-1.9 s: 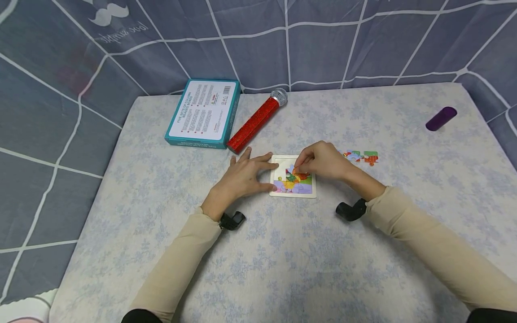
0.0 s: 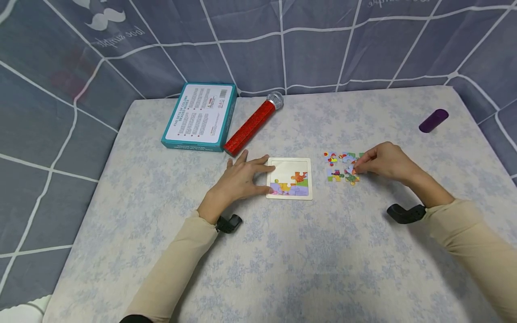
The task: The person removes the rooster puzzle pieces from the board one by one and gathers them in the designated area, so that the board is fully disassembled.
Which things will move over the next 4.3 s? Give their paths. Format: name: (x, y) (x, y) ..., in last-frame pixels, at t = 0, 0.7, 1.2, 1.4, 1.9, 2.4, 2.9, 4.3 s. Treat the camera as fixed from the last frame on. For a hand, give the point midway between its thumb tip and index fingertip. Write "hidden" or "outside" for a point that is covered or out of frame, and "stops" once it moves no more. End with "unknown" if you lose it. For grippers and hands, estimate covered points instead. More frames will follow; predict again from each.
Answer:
right hand: (352, 169) (344, 165) (304, 170) (299, 174) (299, 175) (298, 175) (300, 180) (301, 171)

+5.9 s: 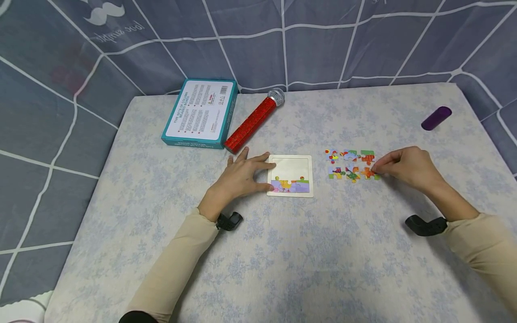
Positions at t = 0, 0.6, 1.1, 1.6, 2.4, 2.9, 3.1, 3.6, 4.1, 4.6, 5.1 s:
purple and pink corner puzzle piece: (275, 186) (275, 186) (275, 186) (275, 186) (275, 186) (277, 187) (277, 185) (297, 182) (336, 185) (337, 189) (337, 190)
right hand: (372, 170) (316, 177) (297, 186) (295, 186) (279, 185) (279, 185) (278, 184) (298, 178) (336, 184) stops

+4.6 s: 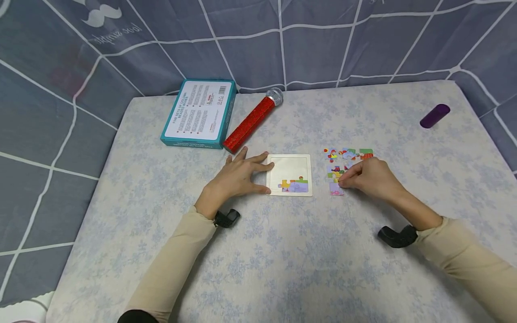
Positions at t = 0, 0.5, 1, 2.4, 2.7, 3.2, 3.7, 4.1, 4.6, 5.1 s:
yellow and purple puzzle piece: (287, 186) (287, 186) (287, 186) (287, 186) (286, 186) (338, 186) (354, 187) stops
right hand: (337, 184) (337, 184) (304, 182) (294, 183) (294, 182) (341, 182) (356, 184) (356, 184) (347, 174) (308, 176)

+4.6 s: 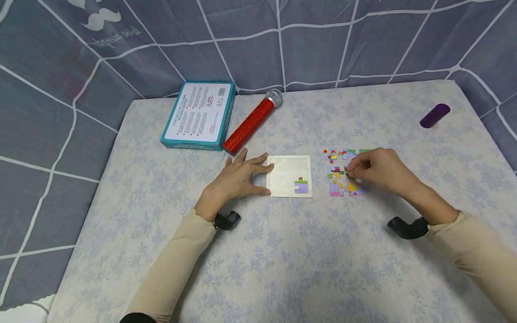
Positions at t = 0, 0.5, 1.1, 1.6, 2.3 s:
purple and green corner puzzle piece: (301, 187) (301, 187) (301, 186) (312, 186) (379, 192)
right hand: (347, 174) (308, 177) (301, 180) (312, 178) (375, 181)

